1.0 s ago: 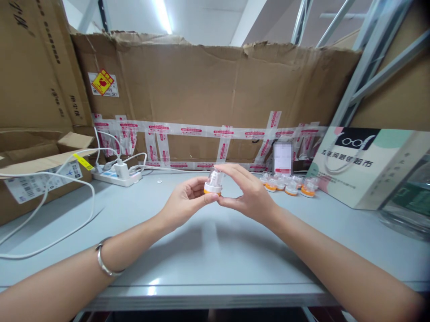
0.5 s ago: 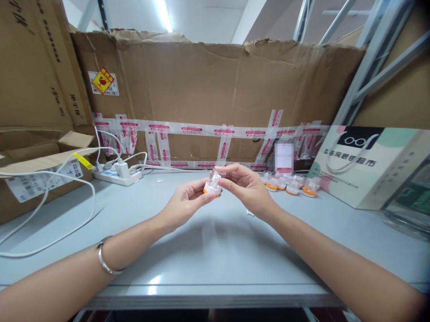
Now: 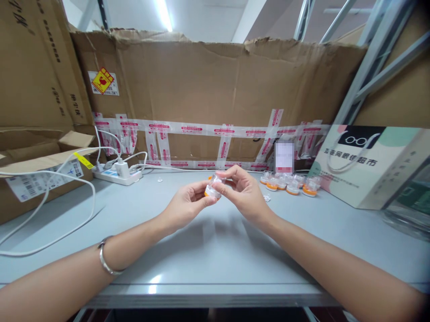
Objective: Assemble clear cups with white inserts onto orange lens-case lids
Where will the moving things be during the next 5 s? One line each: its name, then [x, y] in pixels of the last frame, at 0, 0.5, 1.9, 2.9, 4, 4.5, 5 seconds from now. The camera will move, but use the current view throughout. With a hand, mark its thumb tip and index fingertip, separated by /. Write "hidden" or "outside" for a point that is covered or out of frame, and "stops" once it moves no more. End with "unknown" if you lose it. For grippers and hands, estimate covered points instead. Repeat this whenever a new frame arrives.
clear lens case with white insert and orange lid: [213, 189] [213, 189] [206, 181] [206, 183] [204, 185] [203, 188] [201, 194]
left hand: [218, 196]/[224, 187] [220, 198]/[217, 189] [211, 188]/[216, 184] [211, 190]/[210, 178] [208, 193]/[209, 181] [210, 193]/[208, 184] [210, 198]/[214, 185]
right hand: [216, 184]/[220, 180] [211, 188]/[216, 180] [212, 186]/[207, 188] [215, 182]/[212, 182] [217, 183]/[210, 182] [215, 185]/[211, 186] [212, 187]/[210, 190]

